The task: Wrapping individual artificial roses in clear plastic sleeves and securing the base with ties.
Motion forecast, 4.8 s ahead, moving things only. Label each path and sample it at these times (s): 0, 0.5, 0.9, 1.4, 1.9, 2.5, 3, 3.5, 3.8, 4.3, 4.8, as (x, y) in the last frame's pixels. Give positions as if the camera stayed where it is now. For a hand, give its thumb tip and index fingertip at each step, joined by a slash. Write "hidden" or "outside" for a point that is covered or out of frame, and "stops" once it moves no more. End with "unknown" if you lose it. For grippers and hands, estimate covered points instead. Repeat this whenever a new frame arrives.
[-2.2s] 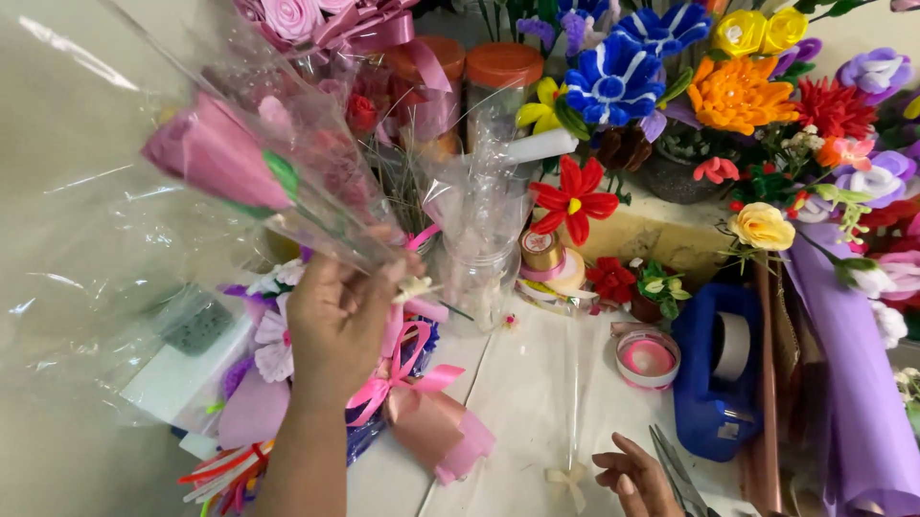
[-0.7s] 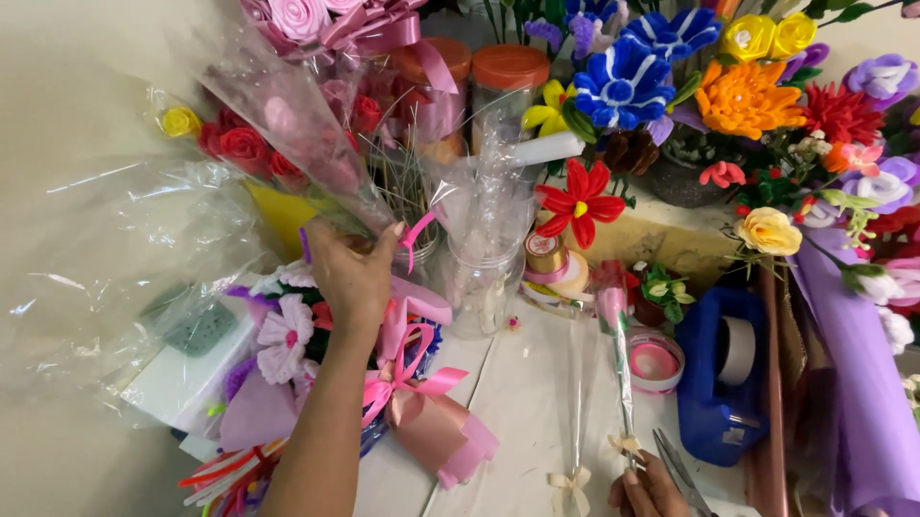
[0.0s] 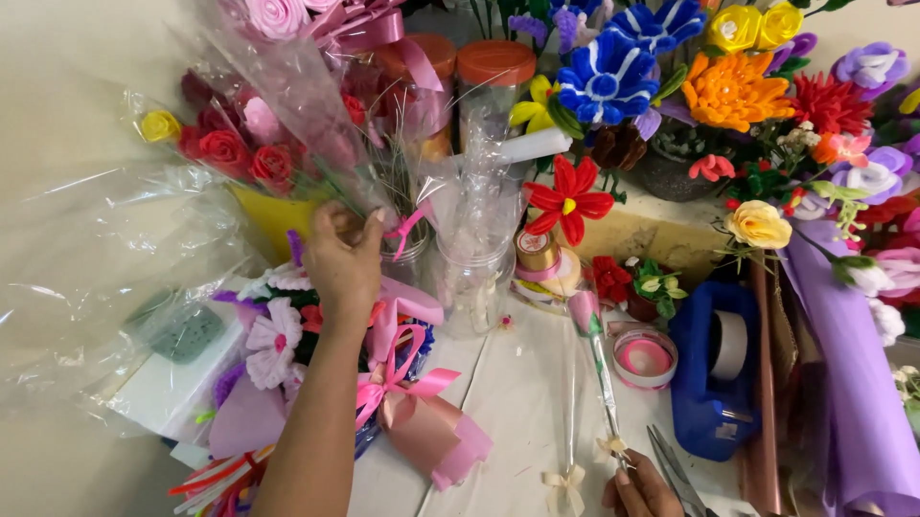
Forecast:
light pink rose in clear sleeve with cream bow: (594, 337) (592, 339) (592, 340) (591, 342) (598, 341) (607, 350) stops
dark red rose in clear sleeve with pink ribbon: (319, 129) (332, 135) (325, 128) (281, 116) (182, 78) (512, 246) (570, 314) (601, 351) (579, 345) (580, 355) (581, 356)
left hand: (378, 216)/(352, 212) (365, 208)/(367, 213) (388, 208)/(375, 210) (334, 173)/(292, 147) (157, 76)/(170, 89) (532, 351)/(503, 289) (583, 378)/(570, 352) (598, 413)/(589, 386) (582, 399)/(570, 376) (586, 423)/(569, 389) (582, 445)/(561, 451)
right hand: (618, 471)/(605, 459) (618, 474)/(607, 463) (619, 473)/(608, 461) (621, 472)/(609, 459) (624, 471)/(612, 456) (653, 481)/(658, 441) unknown

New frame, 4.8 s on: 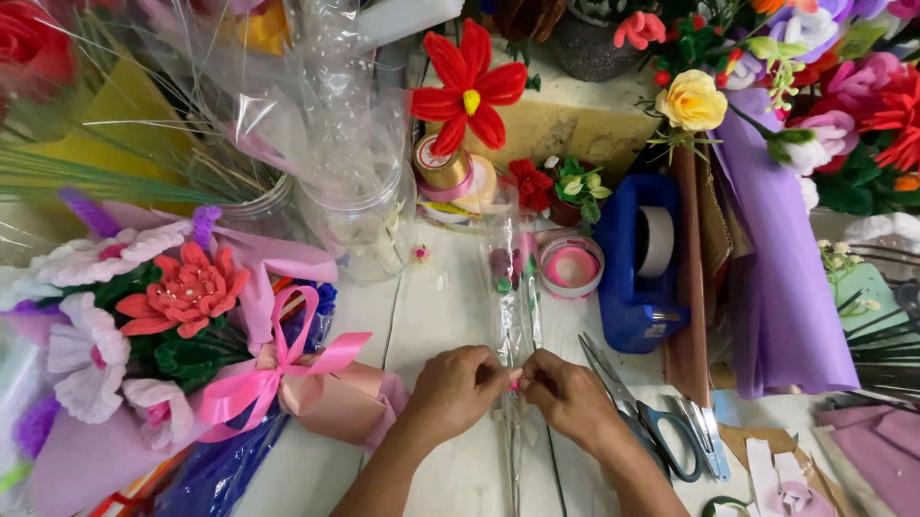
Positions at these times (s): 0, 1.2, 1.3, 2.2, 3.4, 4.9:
dark red rose in clear sleeve with pink ribbon: (505, 284) (507, 277) (506, 277) (510, 280) (520, 276) (518, 270)
left hand: (516, 374)/(494, 385) (498, 370)/(491, 383) (497, 370)/(491, 384) (512, 377)/(503, 385) (527, 372)/(511, 391) (538, 390)/(533, 367)
right hand: (526, 385)/(531, 391) (538, 374)/(541, 376) (535, 374)/(541, 378) (552, 390)/(527, 374) (534, 382)/(551, 399) (574, 352)/(563, 374)

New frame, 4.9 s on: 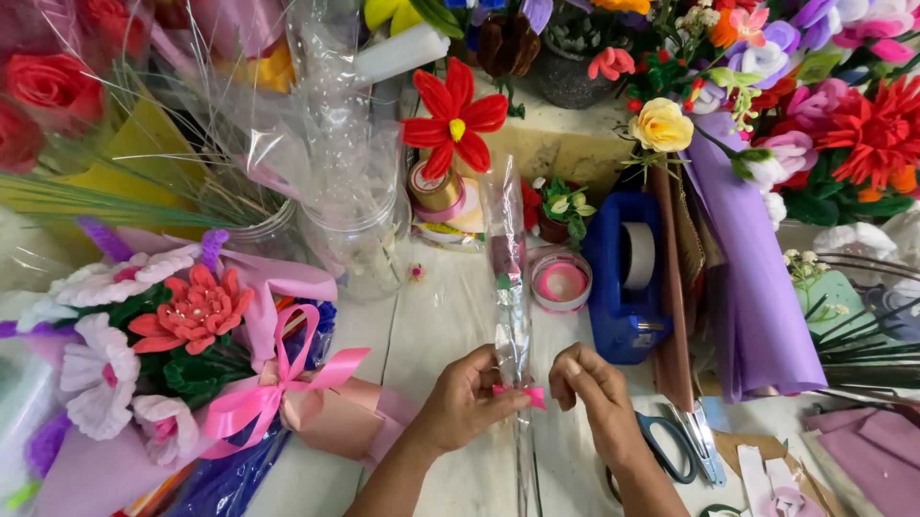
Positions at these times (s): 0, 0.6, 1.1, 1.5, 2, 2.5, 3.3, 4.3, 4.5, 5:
dark red rose in clear sleeve with pink ribbon: (509, 284) (654, 312) (771, 366) (826, 439) (627, 384) (217, 305) outside outside outside outside
left hand: (531, 399)/(526, 378) (601, 467)/(590, 451) (580, 504)/(553, 501) outside/(507, 469) (537, 516)/(496, 487) (366, 469)/(341, 430) (89, 182)/(24, 140) (167, 165)/outside (157, 177)/outside (35, 131)/outside
right hand: (565, 362)/(556, 384) (625, 374)/(590, 318) (792, 388)/(715, 389) (908, 301)/(816, 373) (594, 482)/(554, 384) (757, 342)/(680, 255) (680, 369)/(641, 342) (687, 373)/(642, 346) (679, 369)/(640, 347) (670, 364)/(635, 346)

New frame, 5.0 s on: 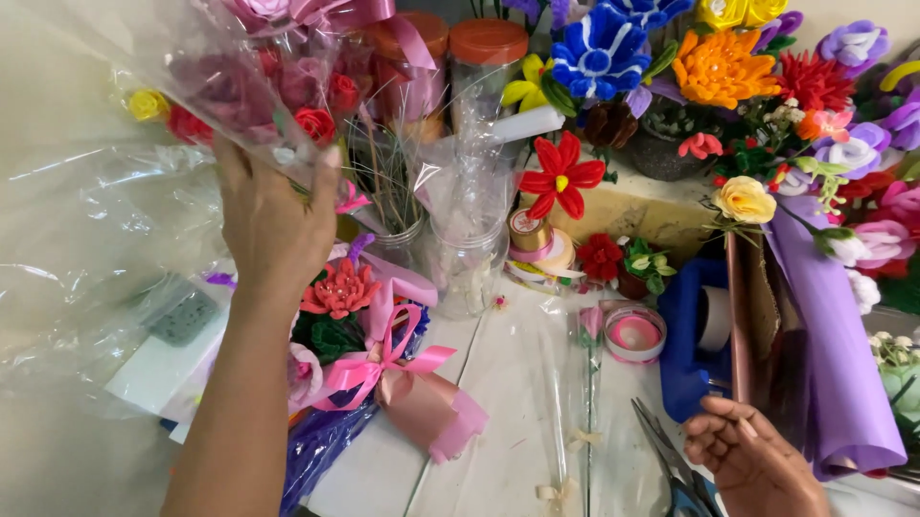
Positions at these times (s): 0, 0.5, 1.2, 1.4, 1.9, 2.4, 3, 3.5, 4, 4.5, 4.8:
dark red rose in clear sleeve with pink ribbon: (252, 112) (260, 154) (264, 191) (245, 222) (316, 118) (298, 93) (175, 171) (472, 296) (587, 206) (872, 148) (763, 33)
left hand: (328, 155)/(253, 113) (313, 149)/(237, 133) (309, 192)/(290, 193) (290, 212)/(291, 247) (352, 149)/(335, 168) (333, 112)/(308, 145) (134, 152)/(115, 136) (518, 332)/(531, 335) (565, 259)/(574, 222) (514, 205)/(487, 157) (489, 206)/(472, 150)
right hand: (744, 426)/(709, 403) (727, 447)/(699, 420) (627, 471)/(607, 461) (628, 470)/(607, 464) (623, 469)/(602, 461) (621, 469)/(601, 464) (615, 456)/(596, 449) (531, 469)/(522, 388) (567, 368)/(578, 377) (700, 210)/(697, 205) (609, 139)/(609, 124)

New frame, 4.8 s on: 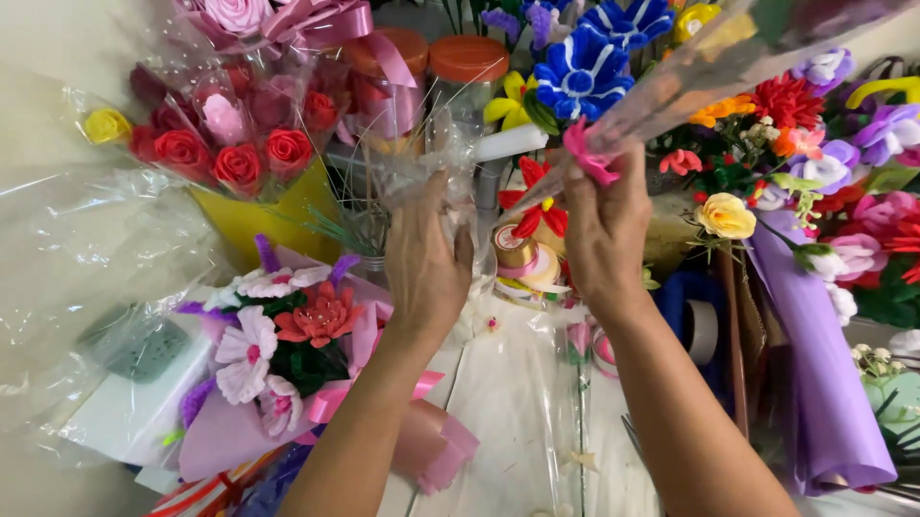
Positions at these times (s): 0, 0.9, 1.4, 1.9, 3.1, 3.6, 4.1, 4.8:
light pink rose in clear sleeve with cream bow: (579, 362) (579, 362) (579, 362) (579, 362) (536, 331) (571, 314) (572, 329) (581, 368)
dark red rose in clear sleeve with pink ribbon: (733, 57) (499, 128) (504, 152) (520, 166) stops
left hand: (466, 225)/(447, 169) (457, 251)/(437, 211) (469, 260)/(447, 212) (473, 265)/(435, 222) (573, 311)/(565, 309) (594, 360)/(584, 338) (589, 444)/(581, 427) (572, 454)/(561, 469)
right hand: (585, 160)/(584, 144) (481, 240)/(489, 230) (477, 234)/(487, 232) (579, 395)/(597, 404) (600, 473)/(597, 505) (606, 462)/(587, 481) (619, 458)/(593, 478) (588, 460)/(594, 481)

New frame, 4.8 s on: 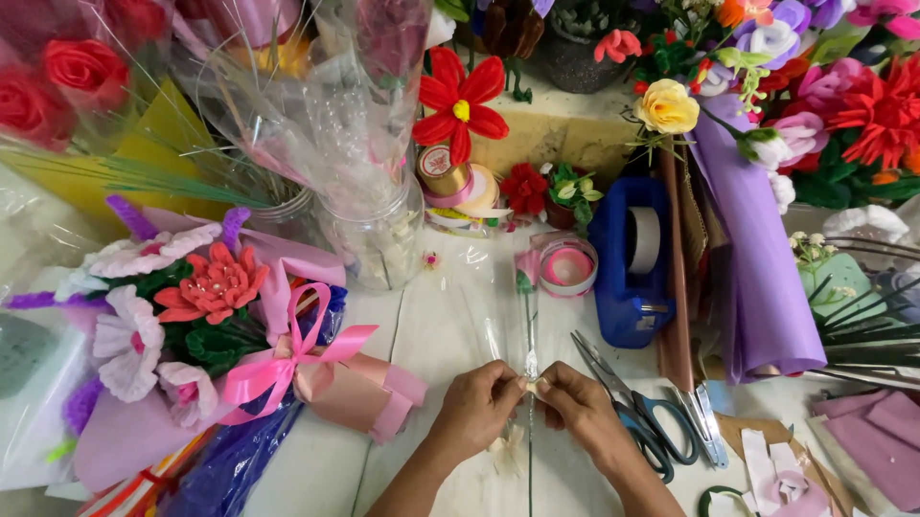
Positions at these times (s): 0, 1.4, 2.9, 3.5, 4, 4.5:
light pink rose in clear sleeve with cream bow: (529, 292) (526, 292) (414, 56) (375, 100) (406, 122) (398, 145)
empty clear sleeve with cream bow: hidden hidden (342, 146) (285, 156) (237, 100) (249, 404)
left hand: (523, 381)/(513, 396) (539, 394)/(529, 385) (371, 191)/(361, 194) (312, 200)/(312, 225) (219, 115)/(192, 140) (92, 511)/(139, 399)
right hand: (539, 383)/(547, 402) (542, 357)/(539, 374) (405, 134)/(409, 111) (400, 164)/(411, 165) (398, 189)/(406, 157) (421, 200)/(422, 163)

